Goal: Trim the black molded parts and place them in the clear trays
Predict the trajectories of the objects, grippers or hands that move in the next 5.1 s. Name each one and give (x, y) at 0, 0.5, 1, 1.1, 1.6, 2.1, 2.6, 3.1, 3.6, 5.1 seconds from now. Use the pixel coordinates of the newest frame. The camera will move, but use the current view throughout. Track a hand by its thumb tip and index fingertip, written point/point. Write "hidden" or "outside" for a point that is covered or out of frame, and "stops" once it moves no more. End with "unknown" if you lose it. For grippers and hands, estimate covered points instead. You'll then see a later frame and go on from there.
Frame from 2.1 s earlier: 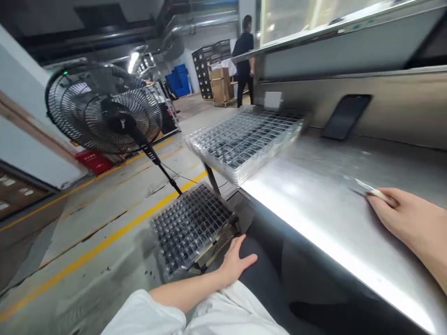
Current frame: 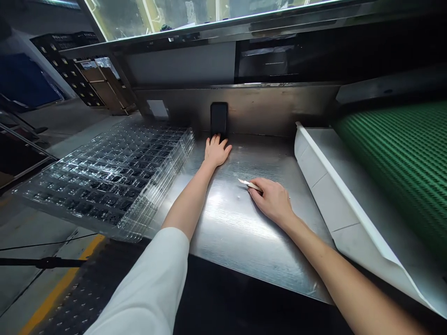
black smartphone: (219, 120) (219, 120) (219, 120) (219, 120) (219, 120) (219, 120) (219, 120) (219, 120) (219, 120) (241, 172)
slim utility knife: (256, 187) (255, 187) (255, 187) (255, 187) (254, 187) (255, 188) (254, 187) (254, 187) (256, 187) (274, 191)
left hand: (230, 146)/(227, 140) (231, 147)/(228, 144) (231, 148)/(228, 140) (231, 147)/(228, 141) (229, 147)/(227, 144) (229, 147)/(226, 145) (229, 147)/(227, 142) (229, 147)/(227, 145) (220, 133)/(207, 127) (230, 158)/(255, 159)
right hand: (253, 188)/(248, 188) (253, 188)/(248, 188) (253, 188)/(249, 188) (252, 189)/(249, 188) (252, 188)/(249, 188) (253, 189)/(249, 188) (252, 188)/(248, 188) (252, 188)/(249, 188) (253, 188)/(248, 188) (248, 183)/(257, 160)

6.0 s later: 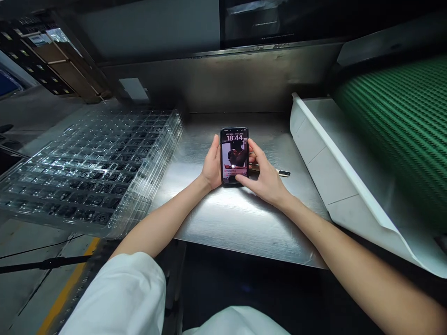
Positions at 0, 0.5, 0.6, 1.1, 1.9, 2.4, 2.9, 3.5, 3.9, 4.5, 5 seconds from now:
left hand: (216, 136)/(246, 136) (220, 137)/(248, 138) (222, 137)/(249, 138) (223, 139)/(250, 140) (226, 140)/(251, 141) (220, 139)/(246, 137) stops
right hand: (239, 176)/(248, 139) (241, 172)/(251, 139) (239, 172)/(252, 138) (239, 172)/(256, 135) (239, 172)/(255, 135) (237, 177)/(251, 138) (243, 169)/(253, 137) (247, 168)/(256, 136) (245, 169)/(256, 135) (247, 169)/(256, 136) (250, 168)/(256, 136)

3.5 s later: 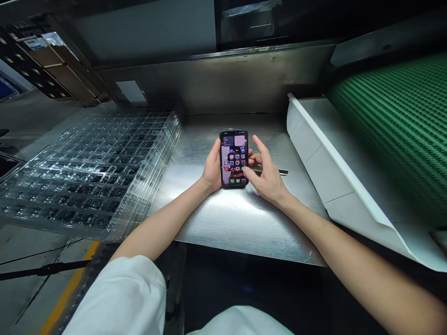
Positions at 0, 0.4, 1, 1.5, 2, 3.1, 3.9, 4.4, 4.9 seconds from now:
left hand: (220, 140)/(246, 139) (222, 139)/(248, 141) (220, 139)/(248, 141) (219, 138)/(248, 143) (223, 140)/(247, 144) (223, 142)/(246, 141) (226, 142)/(248, 144) (225, 142)/(248, 143) (237, 148)/(243, 146)
right hand: (245, 168)/(253, 136) (243, 169)/(254, 136) (245, 169)/(254, 136) (248, 168)/(254, 136) (243, 169)/(253, 137) (240, 171)/(249, 138) (238, 170)/(251, 137) (236, 166)/(252, 135) (239, 166)/(252, 137)

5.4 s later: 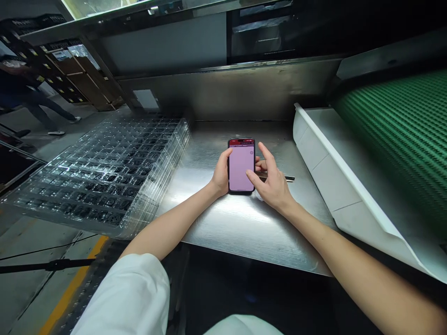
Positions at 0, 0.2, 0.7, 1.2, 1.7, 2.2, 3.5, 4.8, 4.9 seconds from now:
left hand: (233, 148)/(254, 152) (233, 146)/(255, 151) (233, 145)/(253, 151) (244, 153)/(251, 152) (231, 147)/(253, 151) (240, 152)/(251, 153) (228, 143)/(246, 145) stops
right hand: (248, 171)/(258, 144) (250, 169)/(253, 147) (252, 167)/(253, 147) (252, 168)/(254, 147) (248, 171)/(254, 146) (248, 173)/(254, 147) (234, 185)/(246, 149) (246, 180)/(255, 145) (243, 186)/(250, 146)

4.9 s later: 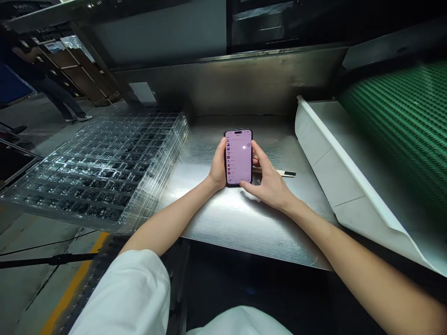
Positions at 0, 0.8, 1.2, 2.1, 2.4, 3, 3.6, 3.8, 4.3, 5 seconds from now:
right hand: (243, 181)/(251, 140) (243, 180)/(252, 141) (244, 176)/(252, 141) (245, 173)/(252, 141) (246, 173)/(252, 141) (244, 173)/(239, 153) (247, 168)/(249, 143) stops

